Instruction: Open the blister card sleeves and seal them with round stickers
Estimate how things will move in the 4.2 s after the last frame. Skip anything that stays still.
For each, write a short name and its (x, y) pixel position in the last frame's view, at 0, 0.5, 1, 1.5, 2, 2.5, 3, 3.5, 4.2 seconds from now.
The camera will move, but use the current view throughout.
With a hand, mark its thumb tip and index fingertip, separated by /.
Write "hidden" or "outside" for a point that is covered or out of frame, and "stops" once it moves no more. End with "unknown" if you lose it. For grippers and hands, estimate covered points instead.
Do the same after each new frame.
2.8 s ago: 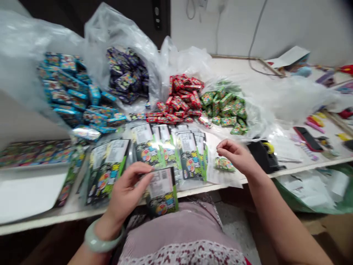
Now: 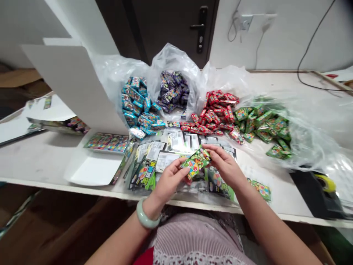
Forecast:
black and green blister card sleeve: (175, 163) (175, 163) (190, 163) (186, 163) (182, 164) (184, 168) (183, 166) (169, 160) (171, 159)
green candy packet: (196, 163) (186, 178) (227, 155) (213, 158) (201, 170) (209, 168) (201, 164) hidden hidden
red candy packet: (237, 136) (237, 136) (237, 136) (237, 136) (237, 136) (237, 136) (237, 136) (234, 132) (221, 143)
left hand: (192, 167)/(191, 160) (187, 167)/(184, 157) (184, 179)/(188, 151) (180, 177)/(183, 149) (179, 178)/(180, 149) (178, 185)/(179, 154) (180, 183)/(178, 152) (170, 171)/(167, 147) (171, 170)/(168, 145)
right hand: (206, 154)/(202, 149) (193, 198)/(184, 162) (222, 166)/(226, 146) (215, 171)/(212, 149) (206, 187)/(199, 158) (213, 179)/(202, 158) (201, 181)/(196, 152) (233, 134)/(230, 134) (230, 146)/(228, 133)

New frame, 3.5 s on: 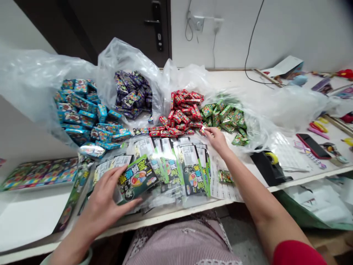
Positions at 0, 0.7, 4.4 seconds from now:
black and green blister card sleeve: (137, 179) (139, 176) (110, 173)
red candy packet: (203, 131) (193, 145) hidden
left hand: (139, 192)/(131, 165) (141, 190)/(132, 162) (116, 198)/(101, 165)
right hand: (201, 134)/(199, 134) (200, 147)/(196, 134) (134, 103)/(134, 97)

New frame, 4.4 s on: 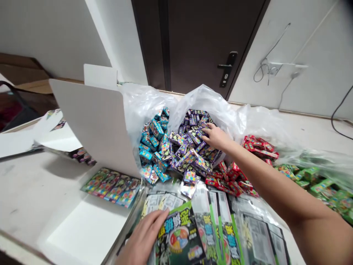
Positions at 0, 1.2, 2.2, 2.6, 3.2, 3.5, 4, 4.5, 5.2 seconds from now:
black and green blister card sleeve: (178, 236) outside outside outside outside outside outside outside outside
purple candy packet: hidden (224, 249) outside outside (282, 259) (262, 260) outside outside outside
left hand: outside/(168, 213) (208, 257)/(207, 229) outside outside outside/(207, 243) outside/(211, 235) outside/(211, 249) outside outside/(202, 249)
right hand: (201, 136)/(201, 129) (244, 247)/(240, 234) outside outside/(234, 263) outside/(286, 245) outside/(270, 246) outside outside outside/(250, 251)

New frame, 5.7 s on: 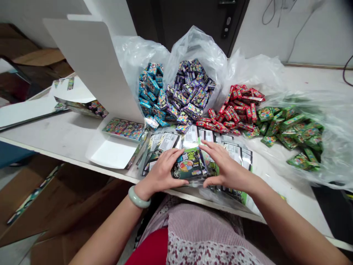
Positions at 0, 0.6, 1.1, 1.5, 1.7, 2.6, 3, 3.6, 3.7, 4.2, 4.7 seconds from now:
black and green blister card sleeve: (189, 164) (146, 157) (140, 156) (177, 159) (180, 163) (188, 169) (194, 174) (197, 203) (195, 201) (199, 206) (198, 205)
blue candy packet: hidden (157, 122) (172, 126) (207, 151) (208, 154) (203, 164) hidden hidden hidden hidden hidden
left hand: (187, 183)/(185, 150) (159, 179)/(148, 146) (154, 172)/(142, 145) (176, 176)/(173, 146) (179, 177)/(177, 148) (186, 186)/(185, 153) (191, 171)/(187, 153) (188, 188)/(188, 166) (187, 186)/(185, 165) (187, 172)/(189, 174) (190, 168)/(189, 170)
right hand: (202, 182)/(199, 151) (159, 127)/(159, 125) (175, 126)/(174, 124) (219, 152)/(210, 152) (219, 156)/(214, 148) (204, 180)/(196, 152) (207, 163)/(204, 149) (208, 181)/(205, 170) (212, 180)/(213, 165) (210, 173)/(211, 171) (201, 171)/(205, 172)

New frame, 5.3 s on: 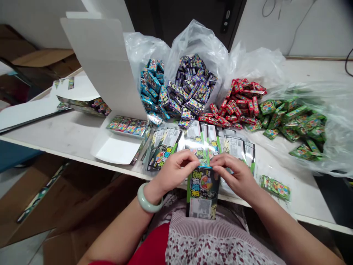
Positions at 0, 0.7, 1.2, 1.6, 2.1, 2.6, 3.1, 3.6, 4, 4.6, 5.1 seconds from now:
black and green blister card sleeve: (203, 192) (205, 192) (203, 191) (212, 186) (207, 182) (213, 187) (209, 186) (208, 186) (133, 141) (125, 128) (124, 124)
left hand: (199, 163)/(197, 169) (200, 164)/(201, 170) (195, 170)/(198, 163) (196, 165)/(196, 159) (198, 160)/(194, 155) (204, 162)/(204, 159) (204, 163)/(204, 162) (208, 167)/(204, 160) (128, 157)/(129, 144) (123, 139)/(131, 128) (153, 149)/(150, 135)
right hand: (214, 170)/(213, 172) (217, 173)/(217, 174) (216, 170)/(213, 167) (224, 167)/(221, 161) (273, 164)/(269, 163) (270, 159)/(269, 161) (210, 159)/(212, 161) (207, 161)/(209, 160) (209, 153)/(206, 152) (182, 162)/(181, 164) (164, 145)/(162, 131)

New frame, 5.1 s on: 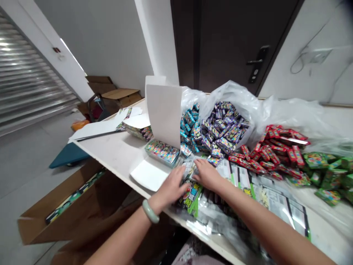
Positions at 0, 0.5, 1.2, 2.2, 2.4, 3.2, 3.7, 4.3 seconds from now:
black and green blister card sleeve: (191, 188) (195, 184) (218, 186) (244, 236) (241, 238) (246, 244) (238, 243) (252, 251)
left hand: (185, 180)/(184, 165) (190, 176)/(190, 170) (213, 176)/(213, 170) (234, 207)/(228, 184) (234, 213)/(230, 191) (239, 208)/(235, 203) (231, 216)/(232, 212) (244, 219)/(246, 218)
right hand: (195, 178)/(194, 163) (206, 168)/(203, 162) (241, 182)/(241, 163) (260, 222)/(267, 201) (257, 223)/(254, 205) (254, 214)/(256, 217) (252, 224)/(250, 223) (266, 226)/(265, 228)

